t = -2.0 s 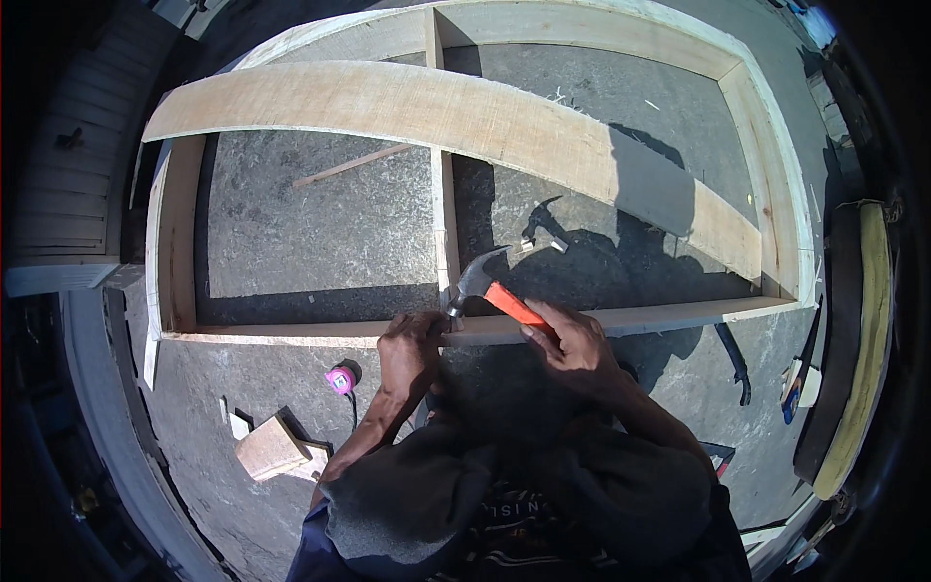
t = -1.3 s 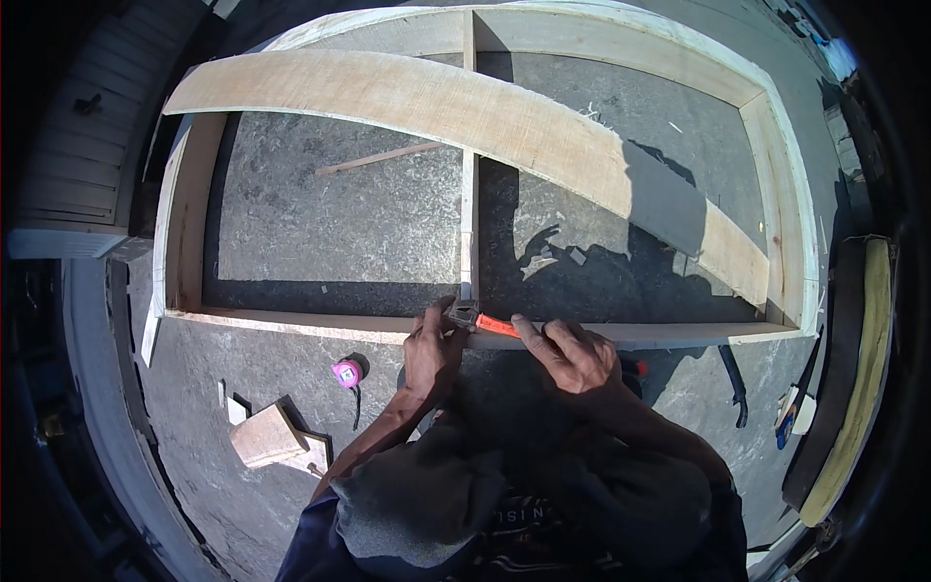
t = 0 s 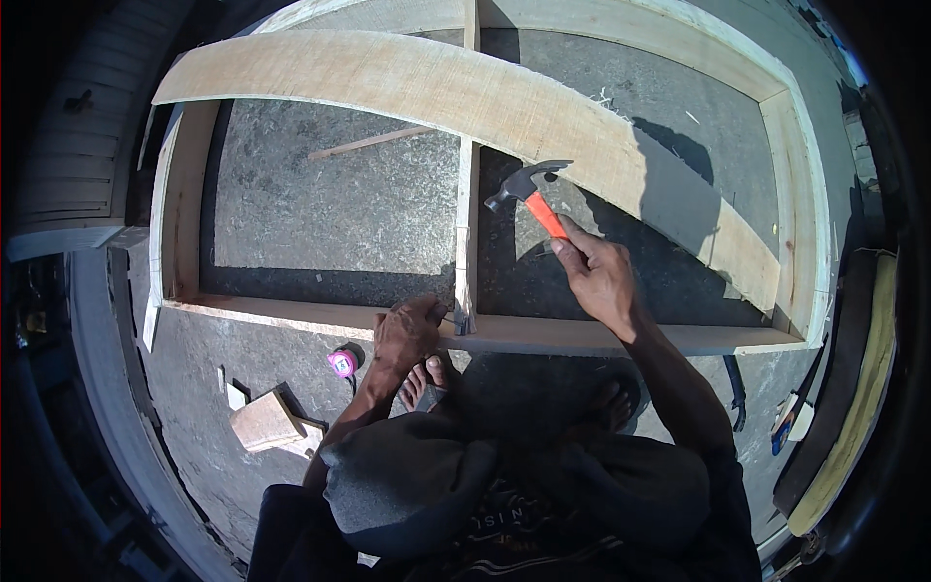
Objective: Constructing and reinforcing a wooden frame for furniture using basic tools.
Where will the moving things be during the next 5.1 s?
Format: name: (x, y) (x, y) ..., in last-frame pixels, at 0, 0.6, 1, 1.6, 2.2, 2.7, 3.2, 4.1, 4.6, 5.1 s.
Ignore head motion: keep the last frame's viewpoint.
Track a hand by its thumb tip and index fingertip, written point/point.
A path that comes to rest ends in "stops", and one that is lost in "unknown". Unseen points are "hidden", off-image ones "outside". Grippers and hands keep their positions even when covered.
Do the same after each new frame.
claw hammer with orange and black handle: (553, 226) (535, 304) (553, 279) (529, 415) (485, 402) (452, 398) (480, 397) (486, 397) (571, 389) (560, 410)
left hand: (445, 305)/(440, 309) (446, 306)/(442, 312) (434, 300)/(428, 308) (413, 288)/(401, 297) (411, 285)/(401, 293) (404, 280)/(391, 294) (395, 280)/(387, 291) (397, 270)/(384, 284) (395, 276)/(384, 290) (429, 270)/(410, 289)
right hand: (544, 274)/(539, 244) (556, 274)/(556, 251) (566, 292)/(563, 260) (535, 419)/(540, 405) (470, 402)/(467, 409) (437, 402)/(438, 396) (476, 413)/(484, 392) (482, 407)/(491, 387) (540, 411)/(537, 388) (735, 410)/(756, 394)

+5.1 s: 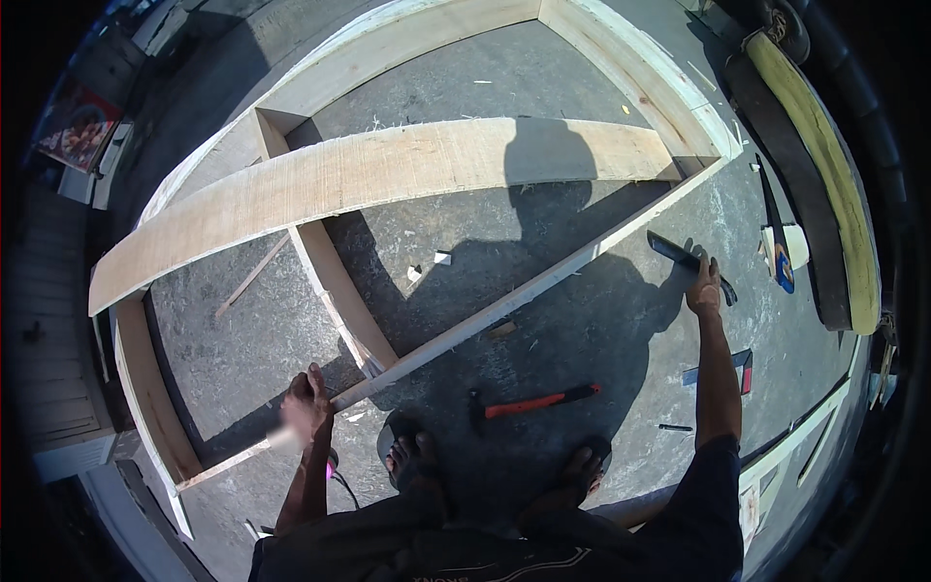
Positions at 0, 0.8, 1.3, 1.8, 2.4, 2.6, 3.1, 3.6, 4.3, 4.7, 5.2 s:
long knife with black handle: (692, 263) (663, 458) (561, 282) (365, 334) (346, 305) (348, 313) (336, 296) (372, 206) (331, 309) (324, 302) (344, 321)
black knife sheath: (676, 253) (631, 447) (538, 431) stops
short pale wood chip: hidden hidden hidden hidden hidden hidden (363, 300) (356, 304) (274, 311) stops
left hand: (335, 352)/(335, 376) (588, 450)/(602, 414) (485, 403)/(482, 391) (323, 332)/(335, 348) (308, 319)/(315, 332) (319, 324)/(326, 341) (300, 320)/(318, 334) (349, 307)/(338, 315) (307, 317)/(309, 323) (311, 327)/(318, 332) (327, 345)/(333, 345)
right hand: (722, 291)/(730, 261) (668, 490)/(687, 439) (590, 358)/(609, 361) (425, 316)/(430, 302) (415, 299)/(420, 293) (404, 292)/(409, 283) (400, 292)/(404, 281) (421, 242)/(438, 237) (368, 297)/(404, 293) (369, 307)/(408, 301) (393, 309)/(418, 302)

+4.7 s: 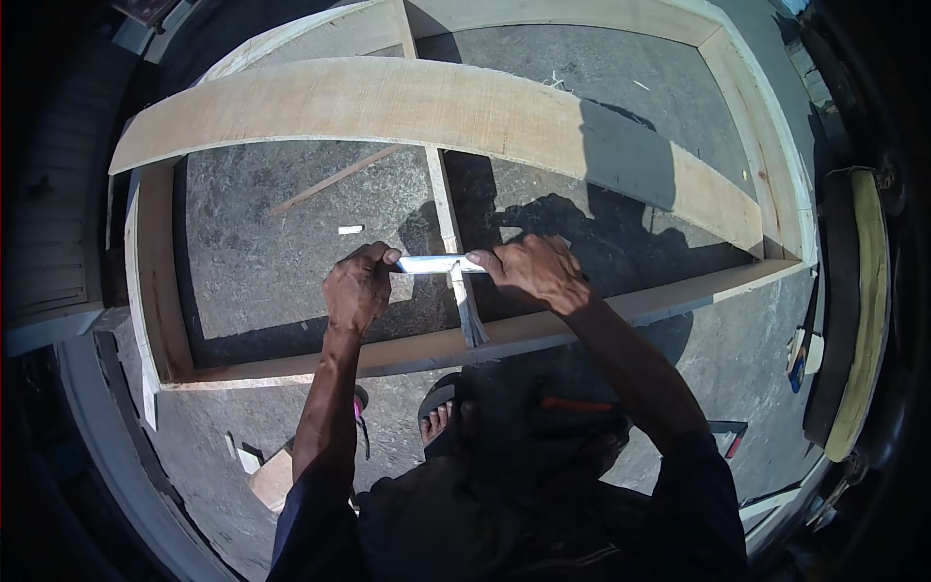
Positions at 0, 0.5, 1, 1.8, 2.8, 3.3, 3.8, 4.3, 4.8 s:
long knife with black handle: (455, 265) (472, 293) (466, 332) (483, 362) (460, 322) (455, 335) (479, 341) (521, 303) (505, 329)
long thin wood sliver: hidden hidden (468, 315) (475, 341) (377, 432) (407, 415) stops
left hand: (398, 274)/(401, 281) (409, 299)/(415, 301) (416, 324)/(411, 331) (434, 362)/(433, 359) (378, 494)/(360, 480) (393, 507)/(391, 500) (398, 506)/(395, 498) stops
right hand: (478, 278)/(513, 283) (501, 288)/(525, 288) (496, 315)/(523, 320) (513, 344)/(523, 342) (491, 305)/(510, 298) (494, 320)/(514, 314) (511, 314)/(531, 314) (552, 303)/(572, 301) (542, 323)/(564, 314)

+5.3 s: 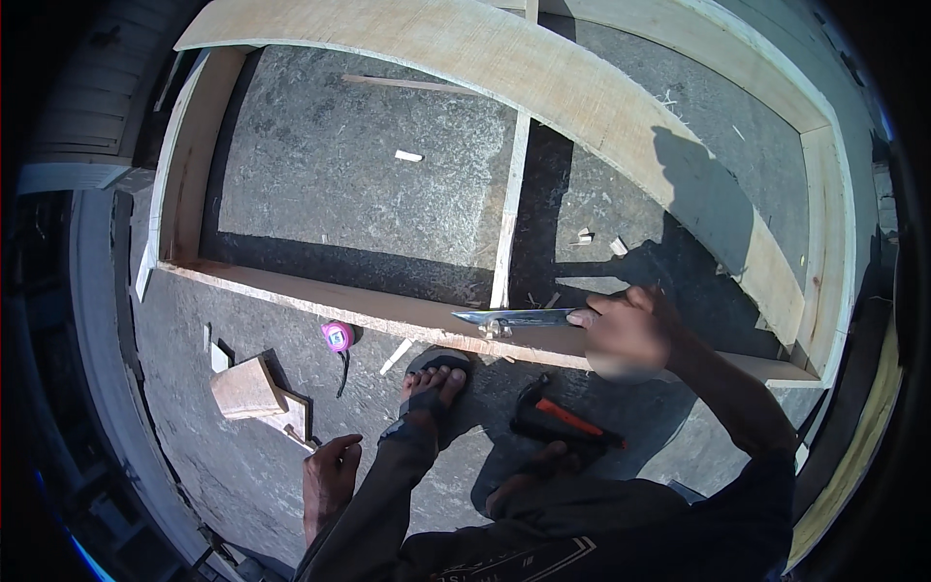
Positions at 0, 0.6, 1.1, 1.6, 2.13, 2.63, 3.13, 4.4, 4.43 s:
long knife with black handle: (534, 316) (519, 233) (515, 329) (543, 302) (543, 291) (520, 297) (499, 290) (513, 257) (509, 269)
right hand: (578, 314)/(599, 311) (560, 259)/(584, 274) (558, 307)/(575, 308) (579, 314)/(601, 315) (578, 313)/(602, 312) (572, 292)/(562, 264) (553, 289)/(559, 285) (565, 269)/(569, 256) (562, 279)/(566, 263)

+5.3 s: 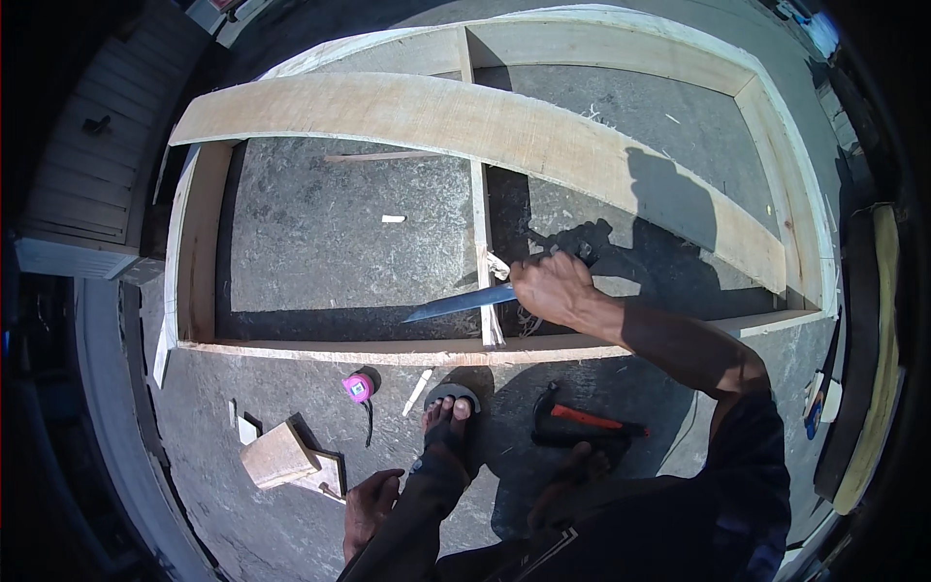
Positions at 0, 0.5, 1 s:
long knife with black handle: (487, 295) (486, 315) (486, 271)

